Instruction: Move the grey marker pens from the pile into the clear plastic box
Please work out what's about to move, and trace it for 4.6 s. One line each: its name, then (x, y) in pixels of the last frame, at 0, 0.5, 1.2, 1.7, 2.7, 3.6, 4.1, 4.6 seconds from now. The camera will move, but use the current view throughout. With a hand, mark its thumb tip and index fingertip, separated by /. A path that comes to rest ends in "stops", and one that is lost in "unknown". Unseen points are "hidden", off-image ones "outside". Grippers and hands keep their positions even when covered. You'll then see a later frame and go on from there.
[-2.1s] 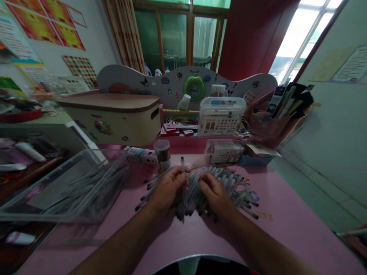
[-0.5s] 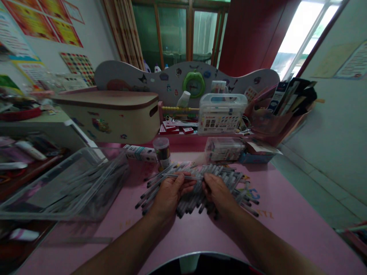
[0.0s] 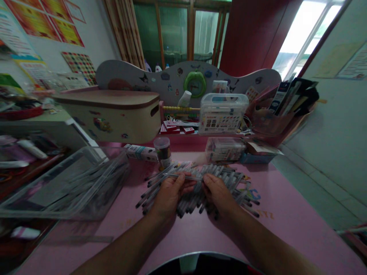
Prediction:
grey marker pen: (182, 177) (182, 177) (183, 176) (170, 170) (190, 200) (117, 138) hidden hidden
thin black pen refill: hidden hidden hidden (194, 181) (186, 208) (103, 143) hidden hidden
left hand: (187, 172)/(189, 175) (187, 173)/(189, 176) (186, 171)/(187, 174) (173, 165)/(178, 169) (192, 185)/(196, 181) (139, 149)/(145, 146) (99, 153)/(91, 160) unknown
right hand: (201, 175)/(204, 186) (200, 175)/(204, 184) (199, 181)/(204, 180) (198, 182)/(204, 188) (200, 188)/(194, 180) (205, 180)/(200, 172) (204, 182)/(198, 174) (205, 182)/(198, 175)

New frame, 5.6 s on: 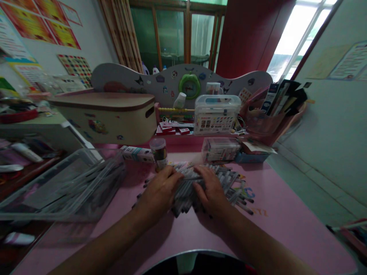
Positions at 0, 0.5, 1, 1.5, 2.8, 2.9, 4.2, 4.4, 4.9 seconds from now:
grey marker pen: (188, 179) (183, 173) (180, 175) (180, 174) (176, 176) (175, 175) (175, 176) (175, 176) (164, 172)
left hand: (180, 179)/(185, 178) (191, 177)/(194, 178) (190, 178)/(192, 183) (187, 175)/(187, 182) (183, 173)/(185, 175) (183, 173)/(185, 175) (182, 173)/(184, 175) (179, 171)/(182, 174) (168, 167)/(174, 172)
right hand: (195, 182)/(192, 171) (190, 185)/(179, 179) (188, 188)/(178, 191) (186, 190)/(180, 194) (196, 175)/(199, 178) (199, 173)/(199, 177) (197, 173)/(198, 186) (196, 179)/(200, 180) (193, 180)/(197, 187)

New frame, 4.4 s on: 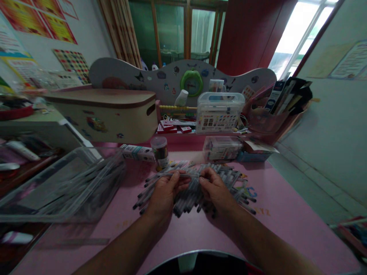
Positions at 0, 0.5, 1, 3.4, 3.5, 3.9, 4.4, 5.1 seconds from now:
grey marker pen: (177, 175) (166, 171) (169, 173) hidden hidden hidden hidden hidden
grey marker pen: hidden hidden hidden hidden hidden hidden (159, 168) (184, 181)
thin black pen refill: hidden (188, 180) (188, 170) hidden hidden hidden hidden hidden
left hand: (182, 170)/(184, 173) (170, 167)/(176, 171) (179, 171)/(178, 170) unknown
right hand: (199, 179)/(202, 179) (196, 180)/(199, 186) (200, 172)/(202, 179) (199, 184)/(192, 178) (198, 185)/(192, 178) (198, 186)/(191, 179) (198, 186)/(191, 178) (190, 192)/(181, 195)

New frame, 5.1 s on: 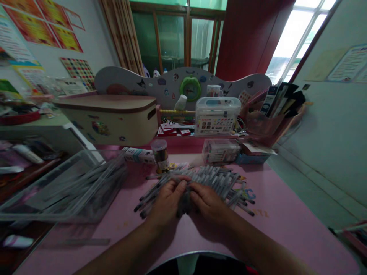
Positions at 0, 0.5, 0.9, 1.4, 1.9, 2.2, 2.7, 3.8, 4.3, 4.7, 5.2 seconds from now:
grey marker pen: (182, 183) (182, 183) (183, 183) (183, 182) (182, 182) (182, 183) (181, 184) (173, 210) (173, 184) stops
left hand: (189, 181)/(189, 179) (186, 182)/(193, 183) (189, 181)/(194, 183) (187, 181)/(194, 183) (187, 180)/(194, 183) (187, 181)/(192, 186) (189, 182)/(190, 187) (188, 190)/(193, 188) (183, 180)/(185, 181) (180, 177)/(182, 180) (181, 178)/(182, 180)
right hand: (189, 193)/(180, 196) (187, 193)/(175, 194) (188, 192)/(177, 194) (186, 190)/(174, 197) (186, 191)/(177, 191) (187, 193)/(178, 197) (185, 190)/(174, 186) (195, 177)/(199, 190) (196, 175)/(200, 188) (196, 176)/(197, 192) (193, 180)/(198, 191)

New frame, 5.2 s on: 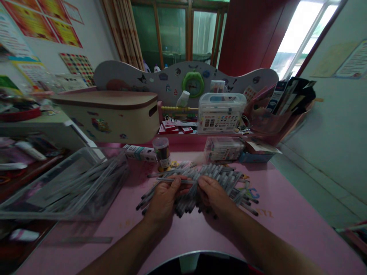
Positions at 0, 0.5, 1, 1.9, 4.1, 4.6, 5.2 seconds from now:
grey marker pen: (175, 181) (175, 180) (169, 178) (147, 175) hidden hidden hidden
thin black pen refill: hidden hidden (193, 181) (181, 189) hidden hidden hidden
left hand: (183, 176)/(184, 179) (183, 176)/(184, 179) (177, 173)/(179, 177) (140, 167)/(151, 165) unknown
right hand: (195, 179)/(201, 190) (196, 181)/(198, 184) (199, 186)/(202, 181) (195, 205)/(198, 206) (202, 184)/(196, 180) (202, 184)/(197, 181) (200, 183)/(193, 175)

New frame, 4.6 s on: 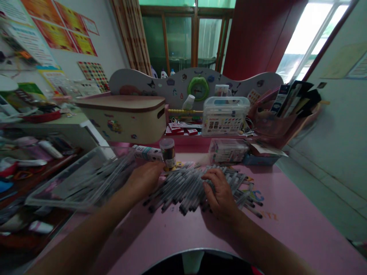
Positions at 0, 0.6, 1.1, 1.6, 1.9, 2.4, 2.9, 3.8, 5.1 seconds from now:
grey marker pen: hidden (196, 173) (196, 167) (190, 171) (190, 172) (189, 172) (188, 182) (186, 175) (183, 175)
left hand: (162, 178)/(167, 172) (177, 174)/(180, 175) (195, 173)/(189, 159) (200, 175)/(202, 178) (199, 175)/(203, 176) (195, 174)/(197, 182) (192, 170)/(193, 174) (195, 173)/(198, 174) (186, 168)/(189, 173)
right hand: (206, 183)/(200, 181) (203, 183)/(197, 175) (202, 179)/(195, 181) (198, 182)/(188, 173) (197, 182)/(187, 174) (196, 185)/(193, 194) (202, 179)/(202, 181) (204, 173)/(208, 183) (205, 173)/(205, 182)

